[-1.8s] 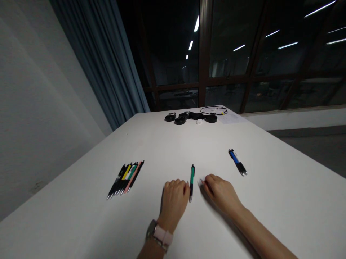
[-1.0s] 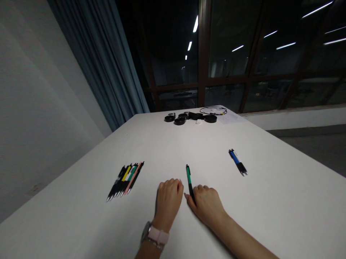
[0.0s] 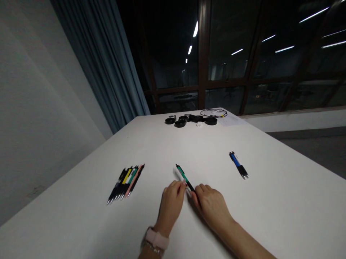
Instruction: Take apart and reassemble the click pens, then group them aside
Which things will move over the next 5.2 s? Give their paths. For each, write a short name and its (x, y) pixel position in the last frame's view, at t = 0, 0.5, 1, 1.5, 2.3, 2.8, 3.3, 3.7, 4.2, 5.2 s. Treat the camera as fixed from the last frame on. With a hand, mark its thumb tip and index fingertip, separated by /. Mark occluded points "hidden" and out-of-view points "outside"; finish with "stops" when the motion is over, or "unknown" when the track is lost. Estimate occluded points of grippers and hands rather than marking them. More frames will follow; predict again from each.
green click pen: (185, 179) (184, 179) (182, 179) (181, 179) (183, 179) (179, 179) (181, 180) (181, 180) (179, 179) (177, 179)
left hand: (183, 183)/(188, 189) (188, 181)/(192, 181) (188, 179)/(189, 184) (188, 180)/(188, 185) (187, 180)/(190, 183) (186, 178)/(185, 185) (187, 178)/(186, 185) (187, 179)/(187, 185) (186, 177)/(185, 186) (181, 176)/(183, 183)
right hand: (194, 192)/(195, 197) (192, 186)/(196, 204) (192, 187)/(194, 203) (191, 191)/(194, 205) (195, 189)/(197, 204) (189, 197)/(195, 198) (194, 186)/(190, 182) (194, 186)/(190, 181) (191, 190)/(192, 175) (191, 190)/(190, 181)

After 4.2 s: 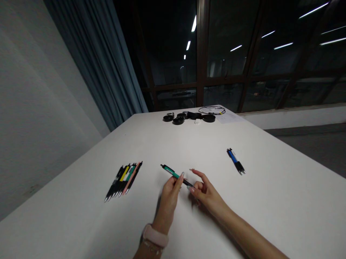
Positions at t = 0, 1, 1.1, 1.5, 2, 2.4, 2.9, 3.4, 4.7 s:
green click pen: (177, 176) (175, 176) (174, 176) (170, 174) (162, 172) (150, 172) (180, 183) (181, 187) (184, 185)
thin ink refill: hidden hidden hidden (188, 183) (184, 180) (190, 174) (199, 174) (196, 176) (190, 181)
left hand: (183, 174)/(183, 183) (179, 173)/(181, 180) (178, 173)/(180, 179) (174, 172)/(176, 178) (165, 170)/(168, 176) (153, 168)/(157, 173) (183, 179)/(177, 192) (182, 185)/(180, 196) (183, 181)/(180, 192)
right hand: (189, 187)/(190, 172) (189, 187)/(188, 178) (189, 187)/(188, 180) (190, 186)/(191, 189) (193, 183)/(193, 188) (200, 178)/(198, 183) (207, 178)/(205, 179) (205, 180)/(203, 183) (199, 185)/(198, 186)

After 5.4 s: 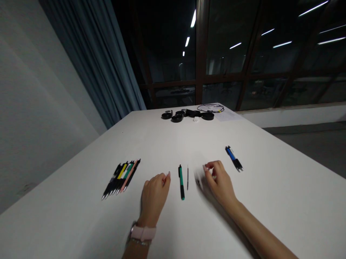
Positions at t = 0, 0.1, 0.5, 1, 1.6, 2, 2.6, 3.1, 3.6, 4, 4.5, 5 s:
green click pen: (182, 181) (182, 181) (182, 181) (181, 181) (174, 183) (166, 177) (155, 169) (164, 170) (176, 179) (172, 176) (168, 175) (169, 175)
thin ink refill: (188, 177) (188, 177) (188, 177) (188, 177) (187, 173) (182, 174) (180, 184) (182, 181) hidden hidden hidden hidden
left hand: (169, 174)/(165, 188) (168, 174)/(163, 187) (166, 174)/(161, 187) (182, 181)/(178, 187) (174, 181)/(171, 188) (168, 174)/(166, 185) (155, 166)/(159, 171) (166, 168)/(168, 173) (178, 174)/(181, 183) (175, 172)/(178, 179) (173, 169)/(174, 176) (173, 170)/(175, 176)
right hand: (206, 169)/(205, 169) (215, 164)/(214, 163) (216, 162)/(215, 160) (198, 176)/(196, 168) (185, 184)/(181, 176) (186, 184)/(178, 176) (192, 195)/(181, 186) (192, 189)/(184, 183) (195, 176)/(193, 176) (200, 172)/(198, 170) (201, 179)/(197, 175) (196, 175)/(198, 173)

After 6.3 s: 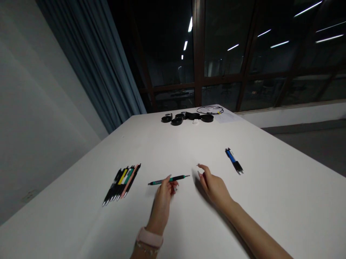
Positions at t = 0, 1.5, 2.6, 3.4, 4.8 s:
green click pen: (168, 180) (170, 182) (177, 184) stops
small silver pen tip: hidden (192, 178) (197, 185) (195, 185) hidden
left hand: (172, 174)/(173, 182) (174, 177)/(177, 184) (179, 178)/(187, 190) (177, 178)/(182, 192) (178, 178)/(182, 195)
right hand: (201, 175)/(198, 167) (194, 182)/(191, 178) (197, 174)/(198, 197) (195, 178)/(197, 191) (191, 188)/(194, 198)

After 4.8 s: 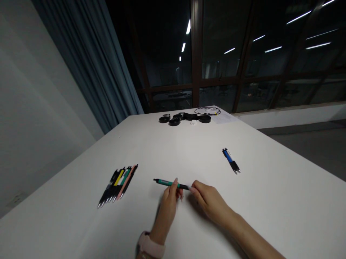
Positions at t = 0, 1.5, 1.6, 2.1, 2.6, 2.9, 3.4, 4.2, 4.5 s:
green click pen: (173, 184) (238, 159) (236, 159) (232, 160) stops
black click pen: (130, 181) (130, 181) (130, 181) (130, 181) (130, 181) (128, 181) (133, 180) (179, 183) (185, 183)
left hand: (177, 178)/(180, 194) (186, 183)/(181, 200) (186, 183)/(181, 200) (184, 183)/(180, 199) (124, 184)/(121, 183) (127, 184)/(123, 183) (131, 185)/(126, 188) (179, 188)/(177, 193) (184, 187)/(183, 196)
right hand: (190, 187)/(193, 197) (242, 164)/(246, 169) (241, 164)/(245, 169) (239, 164)/(242, 169) (236, 160)/(237, 162) (236, 161)/(236, 163) (235, 161)/(235, 163) (223, 165)/(222, 168) (210, 172)/(209, 176)

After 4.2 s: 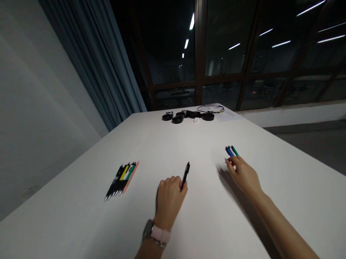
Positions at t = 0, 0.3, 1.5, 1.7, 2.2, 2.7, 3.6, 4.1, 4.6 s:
black click pen: (184, 178) (190, 178) (190, 178) (188, 174) (184, 171) (182, 170) (184, 170) (180, 170) (177, 171)
left hand: (183, 182)/(181, 188) (189, 182)/(187, 191) (174, 182)/(177, 191) (175, 181)/(177, 190) (191, 176)/(195, 175) (191, 176)/(190, 182) (190, 175)/(193, 173) (188, 174)/(190, 177) (186, 172)/(188, 178)
right hand: (228, 161)/(227, 164) (214, 168)/(214, 172) (191, 185)/(193, 191) (194, 180)/(195, 187) (194, 174)/(196, 192) (191, 179)/(192, 194) (194, 171)/(199, 190) (191, 181)/(194, 193) (190, 180)/(190, 173)

